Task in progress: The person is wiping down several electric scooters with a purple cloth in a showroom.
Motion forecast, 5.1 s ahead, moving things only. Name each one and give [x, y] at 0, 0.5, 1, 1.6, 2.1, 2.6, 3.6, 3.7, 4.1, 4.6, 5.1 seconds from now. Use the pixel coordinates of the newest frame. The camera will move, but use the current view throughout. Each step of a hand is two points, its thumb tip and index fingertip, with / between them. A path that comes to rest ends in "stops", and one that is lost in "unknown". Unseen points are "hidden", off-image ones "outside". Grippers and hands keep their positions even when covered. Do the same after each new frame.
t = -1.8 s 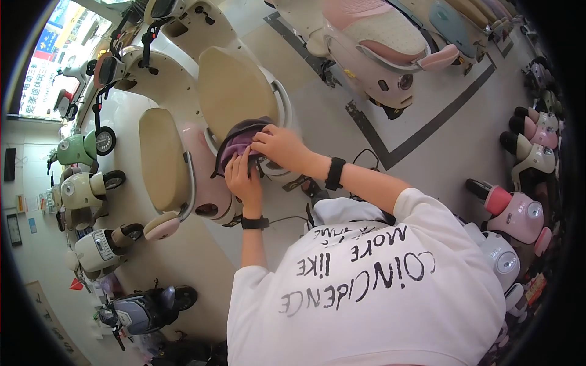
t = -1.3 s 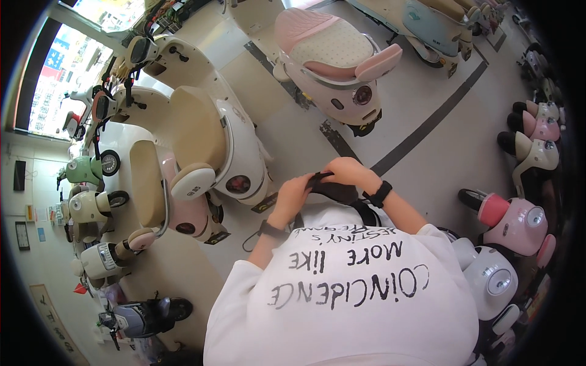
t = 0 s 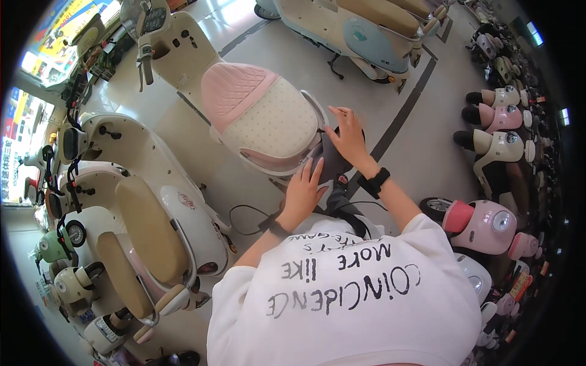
purple and dark gray cloth: [330, 157] [307, 186] [311, 180] [332, 151] [290, 139] [260, 136] [287, 144] [287, 144] [277, 137] [301, 167] [309, 158]
left hand: [324, 188]/[320, 164] [314, 201]/[298, 184] [318, 171]/[310, 175] [313, 159]/[303, 148] [277, 139]/[269, 125] [269, 152]/[250, 137] [306, 164]/[289, 145] [304, 163]/[288, 145] [292, 154]/[278, 138] [289, 188]/[287, 173] [330, 173]/[328, 158]
right hand: [329, 129]/[332, 111] [309, 181]/[307, 175] [310, 165]/[308, 164] [346, 137]/[337, 121] [300, 113]/[284, 104] [271, 136]/[254, 129] [298, 136]/[284, 134] [297, 136]/[283, 134] [291, 131]/[279, 128] [309, 158]/[306, 158] [348, 144]/[336, 142]

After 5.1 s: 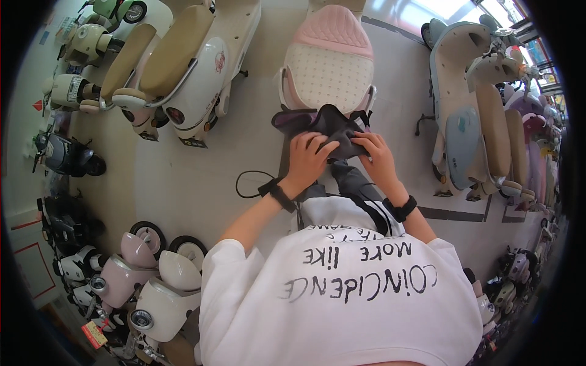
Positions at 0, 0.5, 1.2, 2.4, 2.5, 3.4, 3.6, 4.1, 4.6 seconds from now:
purple and dark gray cloth: [325, 128] [330, 162] [419, 182] [482, 200] [487, 193] [477, 187] [480, 188] [477, 153] [461, 120]
left hand: [323, 157]/[335, 144] [316, 181]/[314, 166] [409, 173]/[408, 169] [476, 171]/[473, 171] [481, 167]/[478, 165] [475, 184]/[480, 177] [477, 182]/[483, 175] [467, 157]/[478, 149] [460, 134]/[461, 119]
right hand: [360, 156]/[354, 142] [344, 177]/[344, 172] [424, 203]/[429, 195] [493, 210]/[496, 211] [497, 204]/[500, 204] [479, 186]/[480, 177] [483, 181]/[483, 174] [485, 161]/[490, 148] [467, 137]/[468, 125]

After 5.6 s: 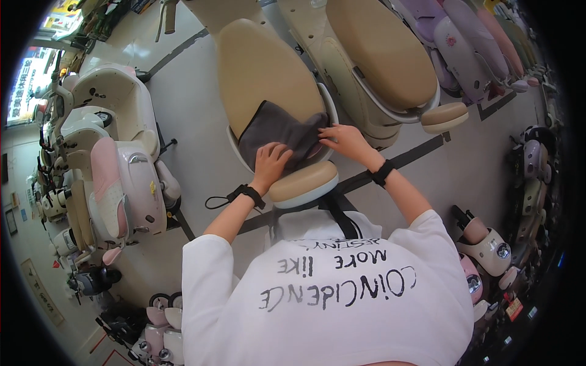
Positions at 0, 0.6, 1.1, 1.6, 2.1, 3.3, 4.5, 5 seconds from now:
purple and dark gray cloth: [284, 135] [289, 156] [253, 143] [314, 195] [342, 171] [330, 166] [342, 122] [344, 110]
left hand: [285, 161]/[289, 153] [279, 169]/[281, 163] [253, 131]/[253, 126] [302, 201]/[302, 198] [342, 191]/[338, 182] [353, 173]/[342, 164] [354, 134]/[347, 127] [355, 121]/[345, 112]
right hand: [328, 141]/[324, 136] [352, 168]/[351, 168] [375, 199]/[376, 197] [367, 185]/[367, 183] [346, 173]/[340, 162] [354, 169]/[335, 158] [355, 119]/[339, 111] [363, 124]/[356, 108]

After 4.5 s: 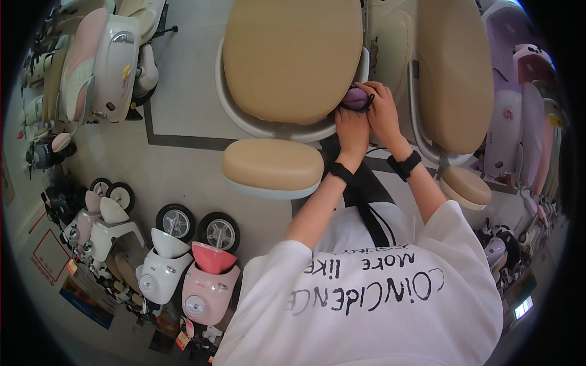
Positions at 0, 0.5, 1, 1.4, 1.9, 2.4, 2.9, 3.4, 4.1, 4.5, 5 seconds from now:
purple and dark gray cloth: [355, 98] [364, 88] [342, 106] [324, 145] [323, 155] [314, 164] [335, 188] [335, 222] [313, 226] [290, 234] [258, 250]
left hand: [359, 118]/[356, 106] [368, 106]/[363, 91] [346, 123]/[340, 112] [323, 157]/[324, 149] [317, 166]/[310, 151] [330, 166]/[328, 164] [328, 180]/[317, 160] [324, 214]/[323, 208] [301, 229]/[295, 227] [281, 239]/[275, 236] [247, 260]/[245, 262]
right hand: [370, 104]/[359, 87] [375, 114]/[378, 94] [359, 127]/[359, 116] [344, 160]/[342, 155] [340, 159]/[346, 153] [320, 186]/[334, 185] [344, 201]/[355, 197] [334, 218]/[336, 212] [302, 216]/[302, 211] [279, 227]/[280, 221] [263, 236]/[259, 230]

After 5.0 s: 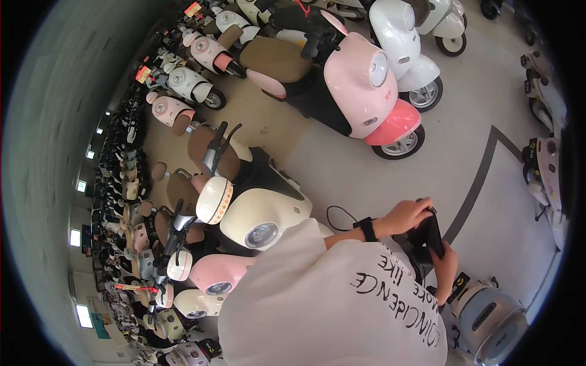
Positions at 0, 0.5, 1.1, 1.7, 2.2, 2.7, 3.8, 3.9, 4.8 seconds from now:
purple and dark gray cloth: [426, 233] [415, 181] [345, 79] [359, 78] [370, 88] [377, 117] [317, 113] [314, 106] [307, 111]
left hand: [428, 220]/[427, 212] [396, 180]/[392, 175] [325, 74]/[306, 59] [358, 76]/[363, 62] [365, 107]/[373, 92] [353, 143]/[364, 133] [307, 110]/[303, 110] [302, 105]/[298, 105] [293, 118]/[291, 118]
right hand: [435, 249]/[440, 247] [439, 207]/[437, 195] [384, 128]/[382, 104] [365, 110]/[365, 86] [370, 135]/[373, 117] [347, 141]/[350, 137] [324, 121]/[329, 121] [325, 118]/[330, 118] [325, 115]/[327, 114]

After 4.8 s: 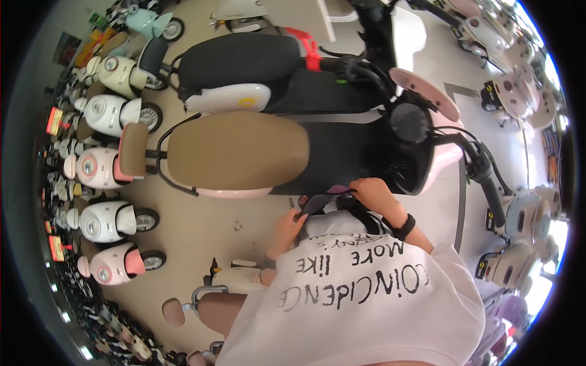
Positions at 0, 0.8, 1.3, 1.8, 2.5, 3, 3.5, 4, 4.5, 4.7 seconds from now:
purple and dark gray cloth: [322, 199] hidden hidden hidden [280, 164] [283, 198] [257, 187] [261, 175] [283, 157] [253, 158]
left hand: [306, 217]/[299, 216] [277, 169]/[271, 169] [273, 146]/[268, 148] [266, 137]/[261, 139] [258, 160]/[252, 165] [275, 206]/[263, 203] [226, 186]/[220, 189] [262, 179]/[254, 162] [281, 148]/[267, 129] [246, 145]/[234, 128]
right hand: [354, 194]/[356, 192] [331, 170]/[330, 167] [331, 164]/[331, 161] [322, 149]/[322, 146] [281, 177]/[277, 153] [294, 197]/[297, 194] [283, 185]/[285, 175] [277, 199]/[271, 178] [288, 162]/[295, 141] [256, 171]/[258, 147]

